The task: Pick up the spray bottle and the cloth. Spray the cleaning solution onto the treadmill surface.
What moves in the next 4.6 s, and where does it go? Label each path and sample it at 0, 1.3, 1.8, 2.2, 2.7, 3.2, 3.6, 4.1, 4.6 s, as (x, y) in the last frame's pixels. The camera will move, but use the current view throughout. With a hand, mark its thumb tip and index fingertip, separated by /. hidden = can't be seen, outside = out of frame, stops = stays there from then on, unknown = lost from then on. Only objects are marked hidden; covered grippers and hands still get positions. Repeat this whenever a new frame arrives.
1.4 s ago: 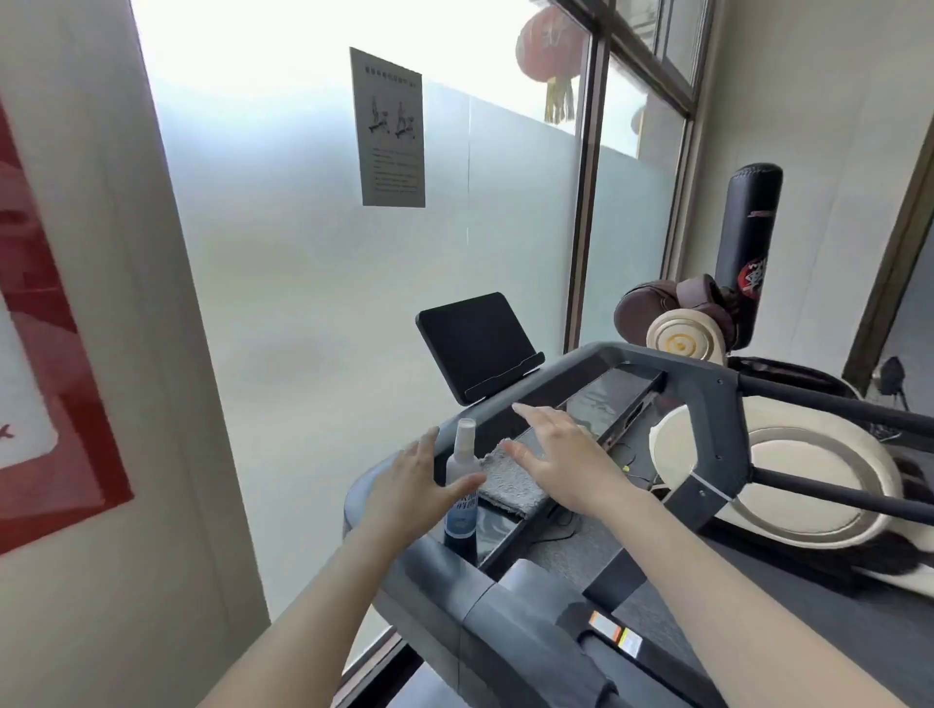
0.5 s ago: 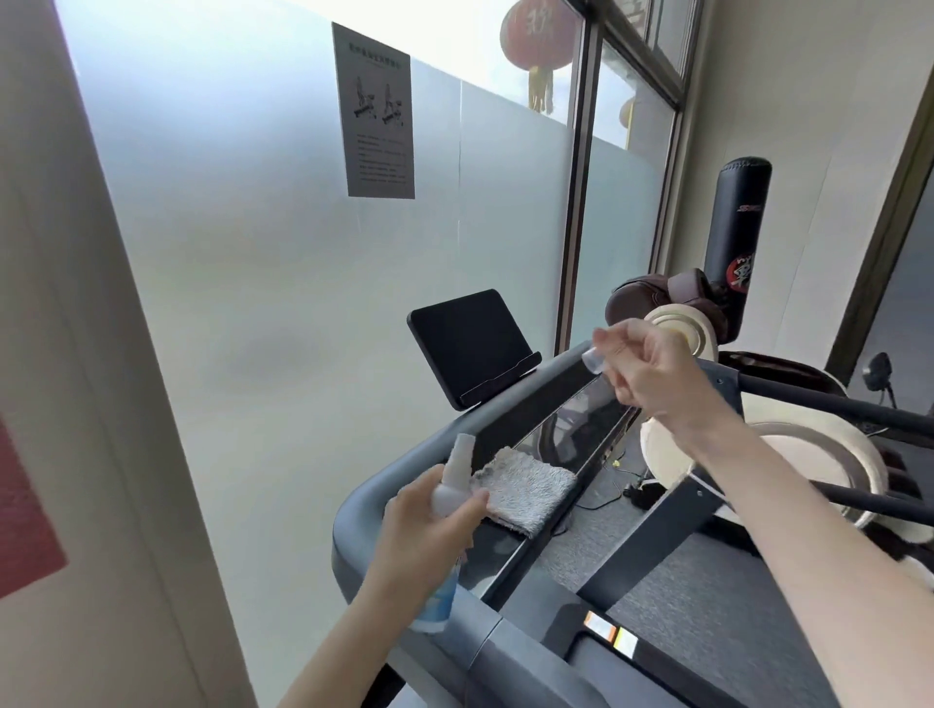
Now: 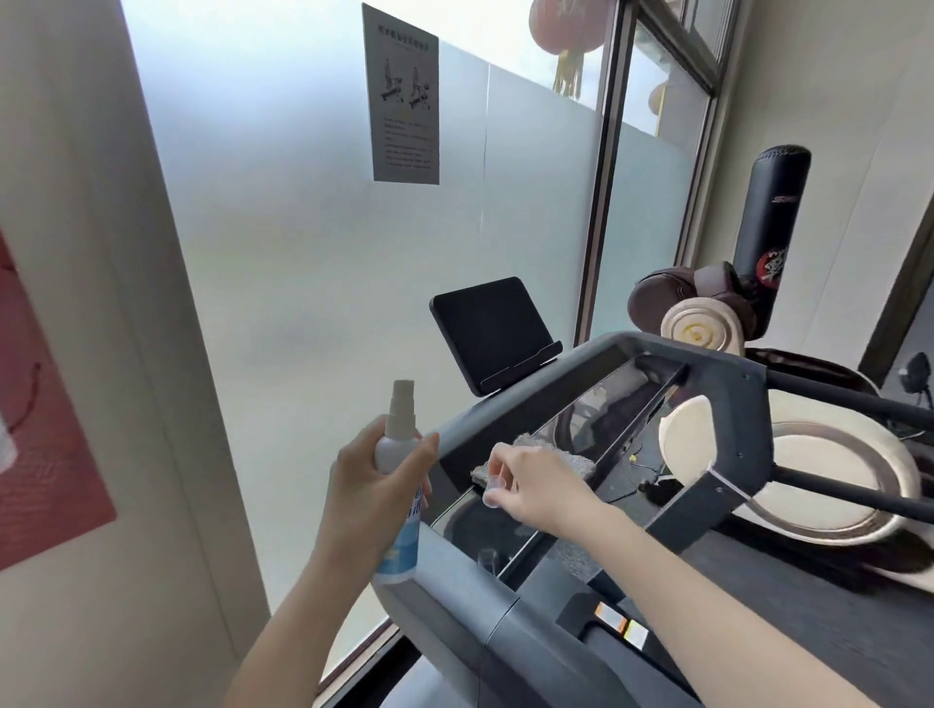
white spray bottle with blue label: (398, 488) (447, 455) (470, 446) (504, 465) outside outside outside outside outside
small clear bottle cap: (483, 479) (479, 512) (479, 512) (479, 512) (479, 512) (479, 512) (479, 512) hidden hidden
gray fluffy cloth: (543, 467) (525, 477) (547, 415) (637, 422) outside hidden outside outside outside
left hand: (442, 435)/(421, 453) (482, 416)/(461, 436) (508, 407)/(485, 428) (545, 422)/(525, 439) outside outside outside outside outside
right hand: (486, 488)/(492, 477) (520, 454)/(526, 452) (541, 389)/(553, 378) (627, 364)/(657, 345) outside outside outside outside outside

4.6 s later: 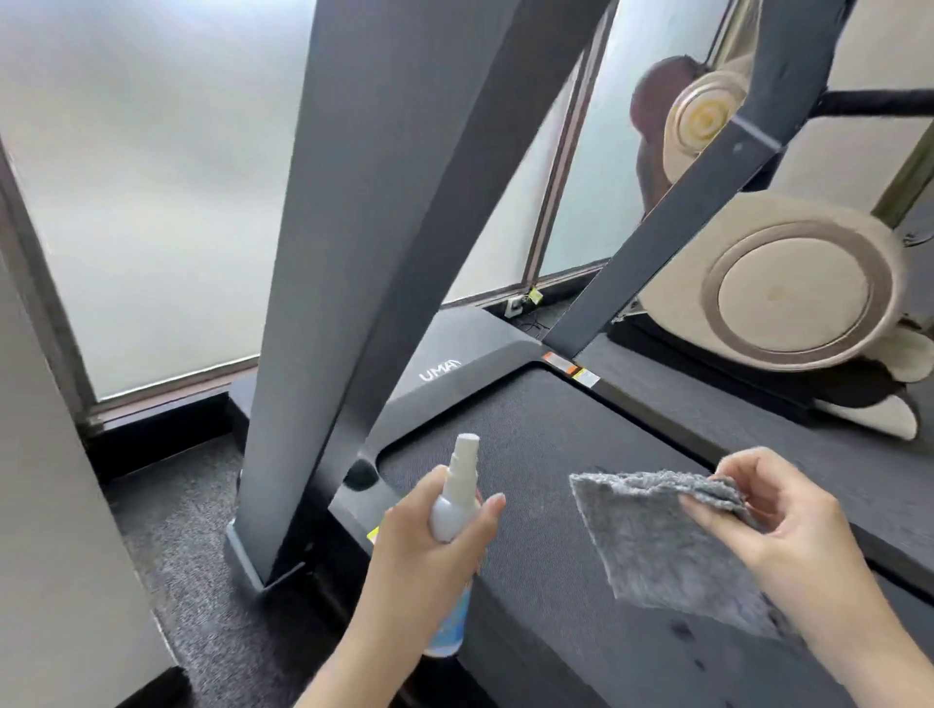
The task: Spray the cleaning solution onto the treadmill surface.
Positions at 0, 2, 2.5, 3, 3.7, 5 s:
white spray bottle with blue label: (452, 547) (449, 445) (457, 436) hidden hidden (538, 517)
gray fluffy cloth: (674, 543) (675, 513) (669, 510) hidden hidden (680, 532)
left hand: (508, 496)/(472, 518) (501, 421)/(464, 443) (512, 411)/(468, 437) unknown
right hand: (674, 502)/(710, 494) (698, 496)/(690, 496) (665, 491)/(680, 487) unknown

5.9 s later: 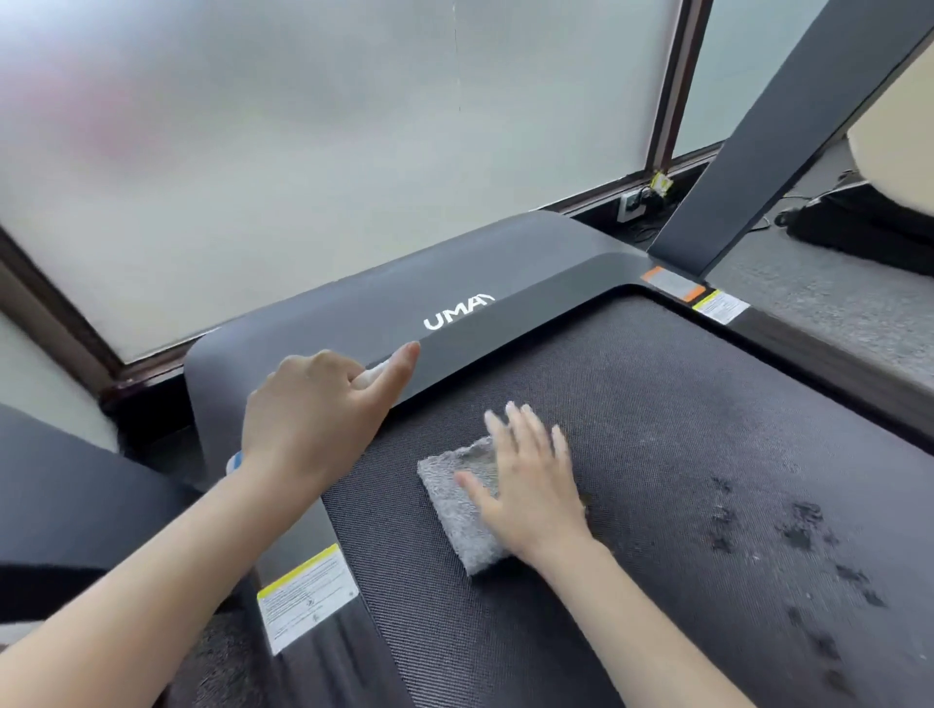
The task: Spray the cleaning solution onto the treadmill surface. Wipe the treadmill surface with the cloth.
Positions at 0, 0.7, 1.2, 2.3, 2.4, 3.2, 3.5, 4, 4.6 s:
white spray bottle with blue label: (311, 416) (352, 383) (391, 378) (420, 361) (427, 365) (445, 368) (445, 368) (451, 370) (418, 396)
gray fluffy cloth: (489, 496) (510, 456) (400, 497) (602, 358) (603, 358) (593, 393) (575, 416) (796, 397) (542, 477)
left hand: (414, 348)/(347, 421) (450, 338)/(375, 391) (485, 353)/(410, 391) (496, 340)/(428, 378) (503, 345)/(436, 380) (528, 345)/(455, 377) (526, 347)/(452, 377) (537, 346)/(461, 380) (519, 366)/(431, 413)
right hand: (463, 460)/(495, 399) (467, 437)/(484, 404) (387, 527)/(369, 487) (571, 373)/(564, 337) (574, 372)/(570, 336) (557, 406)/(552, 369) (544, 436)/(535, 393) (757, 390)/(763, 361) (510, 513)/(495, 465)

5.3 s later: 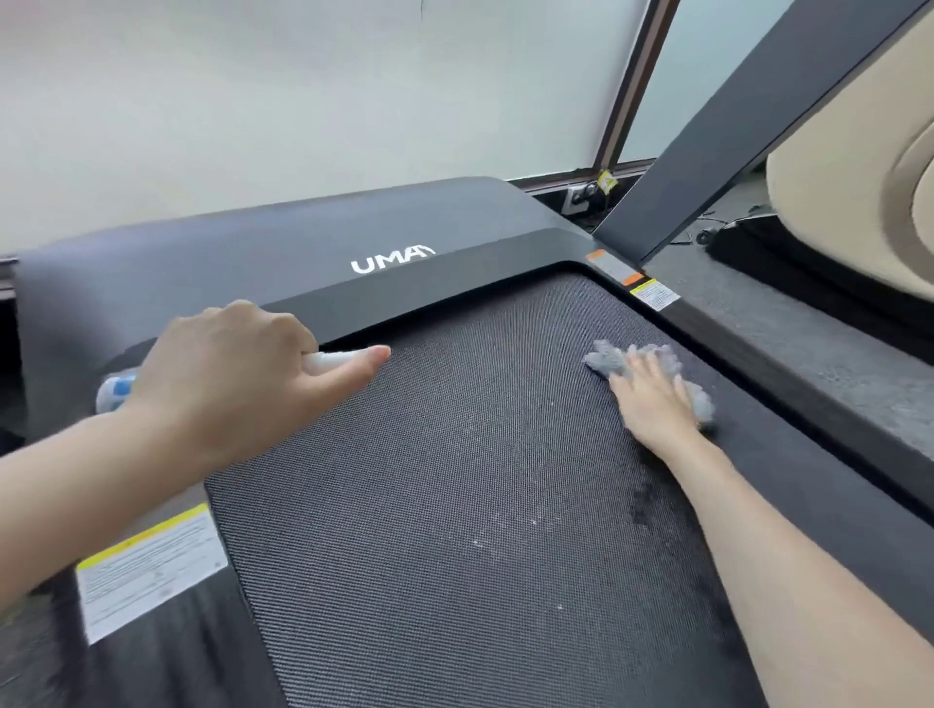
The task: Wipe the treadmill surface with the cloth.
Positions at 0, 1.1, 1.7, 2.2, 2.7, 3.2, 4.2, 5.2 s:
white spray bottle with blue label: (236, 375) (330, 412) (463, 385) (469, 354) (386, 359) (283, 366) (272, 382) (377, 383)
gray fluffy cloth: (649, 380) (795, 445) (813, 457) (814, 455) (461, 480) (425, 429) (567, 417) (733, 436)
left hand: (384, 359)/(262, 399) (468, 399)/(349, 426) (582, 355)/(493, 390) (581, 316)/(501, 361) (522, 321)/(413, 367) (436, 322)/(318, 385) (421, 340)/(299, 394) (487, 338)/(410, 386)
right hand: (613, 370)/(626, 344) (760, 436)/(770, 412) (770, 449)/(782, 418) (769, 444)/(780, 417) (435, 519)/(409, 458) (390, 456)/(381, 398) (538, 427)/(530, 382) (689, 426)/(700, 396)

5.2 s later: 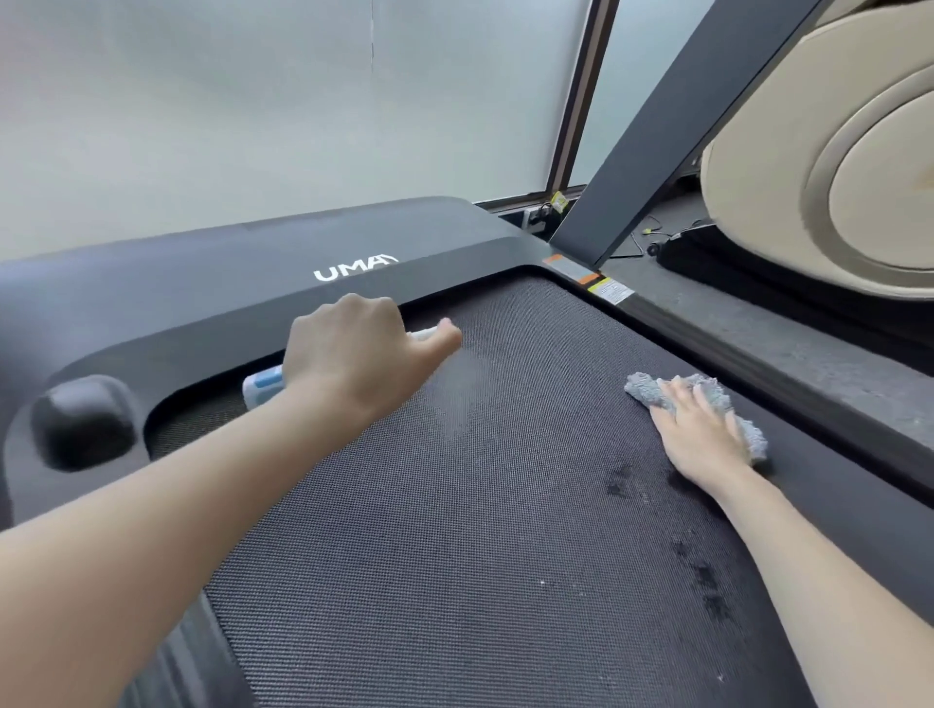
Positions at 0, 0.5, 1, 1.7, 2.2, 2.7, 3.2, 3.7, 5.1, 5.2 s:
white spray bottle with blue label: (344, 363) (327, 365) (301, 344) (269, 350) (288, 354) (211, 376) (223, 373) (439, 436) (520, 466) (554, 449)
gray fluffy cloth: (696, 410) (690, 406) (412, 429) (407, 455) (465, 397) (524, 398) (315, 563) (394, 642) outside outside
left hand: (451, 315)/(378, 365) (438, 319)/(364, 369) (434, 287)/(349, 337) (413, 297)/(309, 361) (431, 306)/(325, 367) (367, 323)/(245, 386) (382, 321)/(261, 385) (620, 423)/(465, 453) (652, 417)/(560, 467) (672, 409)/(592, 454)
right hand: (655, 404)/(662, 377) (647, 399)/(652, 374) (386, 461)/(365, 408) (380, 489)/(356, 432) (430, 415)/(423, 369) (492, 405)/(488, 365) (283, 630)/(252, 551) outside/(328, 609) outside/(707, 654) outside/(713, 657)

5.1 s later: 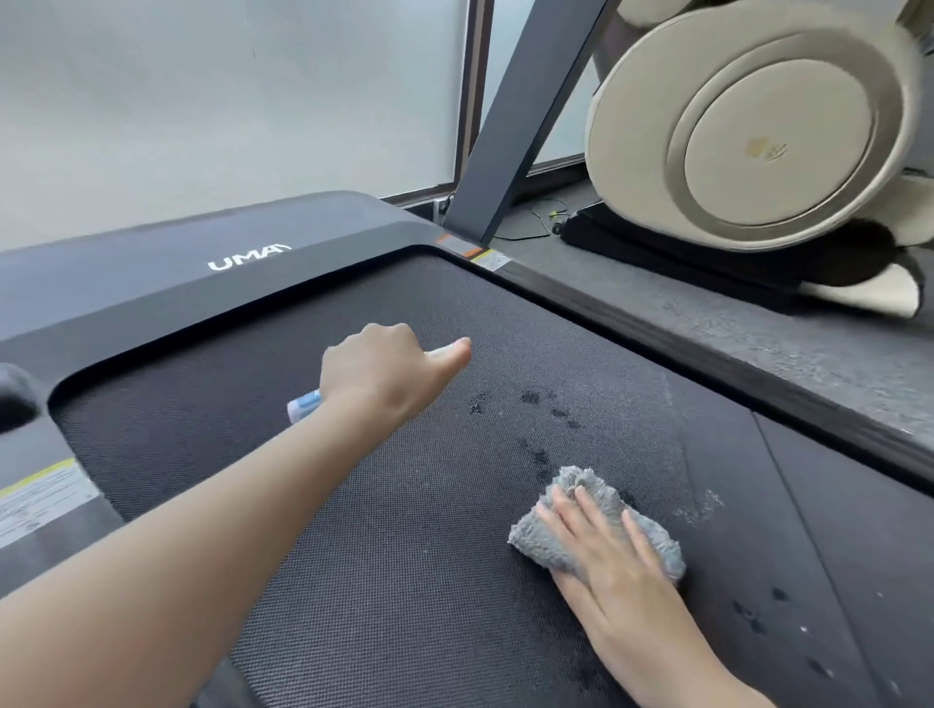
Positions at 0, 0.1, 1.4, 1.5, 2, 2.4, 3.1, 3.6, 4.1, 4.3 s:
white spray bottle with blue label: (374, 381) (404, 368) (370, 361) (355, 367) hidden hidden hidden (329, 409) (313, 407) (292, 401)
gray fluffy cloth: (595, 531) (594, 526) (674, 392) (673, 377) (378, 473) (630, 373) (498, 401) (570, 406) (534, 403) (579, 382)
left hand: (468, 332)/(406, 379) (489, 327)/(434, 369) (479, 326)/(389, 376) (463, 331)/(371, 383) (466, 339)/(361, 401) (414, 335)/(320, 398) (426, 341)/(317, 407) (453, 360)/(354, 421) (442, 366)/(335, 419) (422, 360)/(317, 412)
right hand: (549, 559)/(532, 501) (555, 548)/(539, 505) (641, 391)/(642, 366) (640, 375)/(644, 355) (359, 520)/(327, 471) (599, 374)/(601, 348) (472, 420)/(450, 385) (538, 414)/(529, 379) (512, 414)/(497, 379) (544, 387)/(545, 357)

